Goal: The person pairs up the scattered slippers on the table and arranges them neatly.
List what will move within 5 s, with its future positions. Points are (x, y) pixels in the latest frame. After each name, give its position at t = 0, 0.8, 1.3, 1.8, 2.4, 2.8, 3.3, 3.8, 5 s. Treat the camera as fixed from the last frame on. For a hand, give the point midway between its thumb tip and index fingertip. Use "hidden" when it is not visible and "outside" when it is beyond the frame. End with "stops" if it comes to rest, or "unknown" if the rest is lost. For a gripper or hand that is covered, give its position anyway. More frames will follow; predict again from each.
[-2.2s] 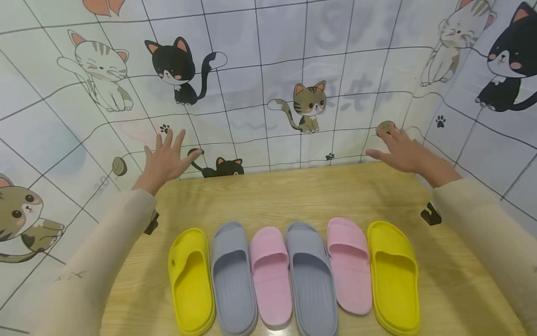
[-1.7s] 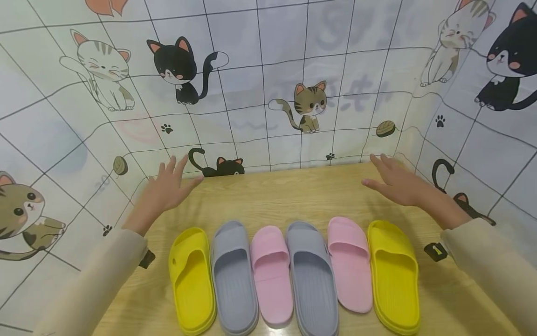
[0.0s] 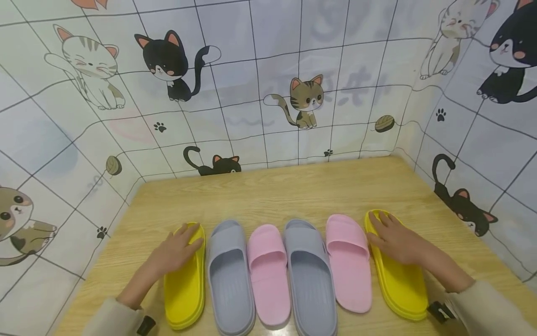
yellow slipper: (185, 273) (189, 253) (190, 245) (191, 238) (193, 230) (193, 227) (195, 224) (196, 222) (197, 215)
yellow slipper: (397, 263) (392, 241) (391, 232) (389, 222) (388, 214) (387, 208) (388, 204) (390, 203) (386, 197)
left hand: (204, 233) (206, 217) (208, 211) (209, 204) (210, 199) (212, 196) (212, 194) (207, 195) (209, 207)
right hand: (372, 226) (369, 209) (369, 202) (368, 194) (372, 188) (371, 185) (372, 182) (375, 184) (383, 207)

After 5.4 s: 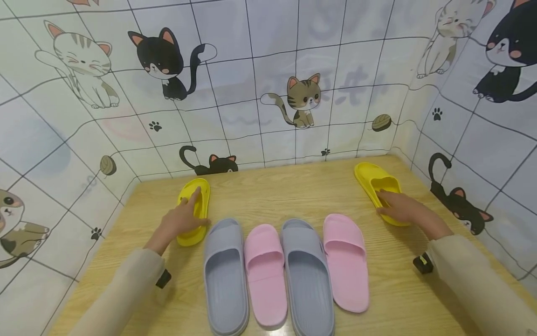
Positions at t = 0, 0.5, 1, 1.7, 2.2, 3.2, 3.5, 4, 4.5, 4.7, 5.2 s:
yellow slipper: (193, 211) (193, 206) (195, 203) (208, 197) (224, 195) (247, 193) (251, 192) (263, 191) (269, 191) (270, 190) (279, 189)
yellow slipper: (383, 192) (380, 186) (378, 183) stops
left hand: (207, 204) (207, 201) (209, 196) (222, 190) (238, 187) (264, 185) (268, 186) (280, 187) (286, 186) (288, 186) (293, 189)
right hand: (380, 201) (379, 194) (376, 190) stops

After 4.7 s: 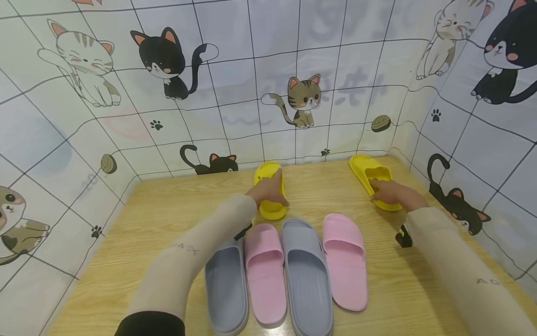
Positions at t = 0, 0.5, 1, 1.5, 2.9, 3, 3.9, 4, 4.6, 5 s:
yellow slipper: (270, 189) (279, 189) (285, 188) (291, 187) (316, 185) (318, 185) (333, 184) (334, 184) (347, 183) (348, 183)
left hand: (288, 185) (293, 188) (297, 191) (304, 194) (327, 191) (328, 191) (341, 195) (342, 195) (351, 196) (347, 193)

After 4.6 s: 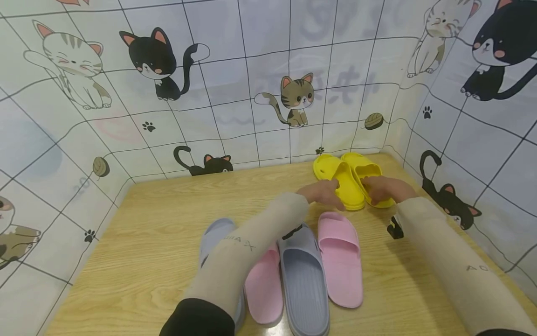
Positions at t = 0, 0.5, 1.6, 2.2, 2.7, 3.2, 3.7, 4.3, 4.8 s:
pink slipper: (263, 273) (263, 273) (263, 273) (263, 273) (262, 273) (260, 271) (257, 258) (256, 248) (257, 248)
pink slipper: (341, 259) (341, 259) (341, 259) (341, 259) (341, 259) (340, 257) (334, 241) (327, 231) (327, 231)
left hand: (345, 194) (341, 192) (272, 199) (271, 235) (269, 245) (265, 241) (262, 231) (260, 224) (264, 237)
right hand: (370, 191) (371, 191) (366, 183) (330, 225) (330, 235) (330, 231) (321, 218) (317, 211) (318, 218)

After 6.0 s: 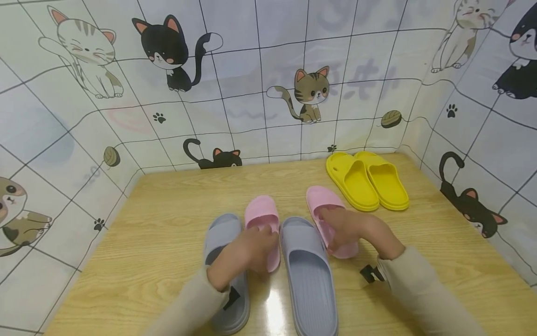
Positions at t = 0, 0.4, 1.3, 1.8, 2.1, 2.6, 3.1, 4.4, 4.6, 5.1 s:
pink slipper: (263, 232) (263, 226) (263, 217) (264, 215) (265, 214) (265, 213) (268, 209) (273, 198) stops
pink slipper: (331, 221) (329, 217) (325, 210) (324, 210) (324, 208) (324, 207) (323, 204) (320, 198) stops
left hand: (273, 259) (273, 254) (277, 239) (277, 236) (278, 235) (278, 233) (278, 231) (283, 218) (285, 216) (286, 212)
right hand: (326, 237) (332, 239) (329, 230) (327, 228) (326, 227) (325, 225) (324, 223) (321, 214) stops

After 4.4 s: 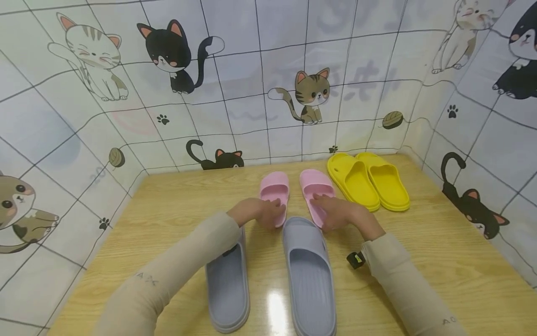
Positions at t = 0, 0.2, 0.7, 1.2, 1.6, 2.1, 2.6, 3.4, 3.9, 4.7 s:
pink slipper: (274, 198) (274, 197) (275, 196) (277, 194) (278, 193) (281, 191) (282, 189) (284, 186) stops
pink slipper: (321, 198) (321, 197) (320, 196) (320, 195) (319, 194) (320, 191) (319, 188) (318, 185) stops
left hand: (284, 218) (286, 216) (287, 213) (288, 212) (289, 210) (291, 206) (292, 204) (294, 201) stops
right hand: (321, 214) (321, 213) (319, 212) (319, 211) (319, 210) (318, 208) (318, 207) (316, 203) stops

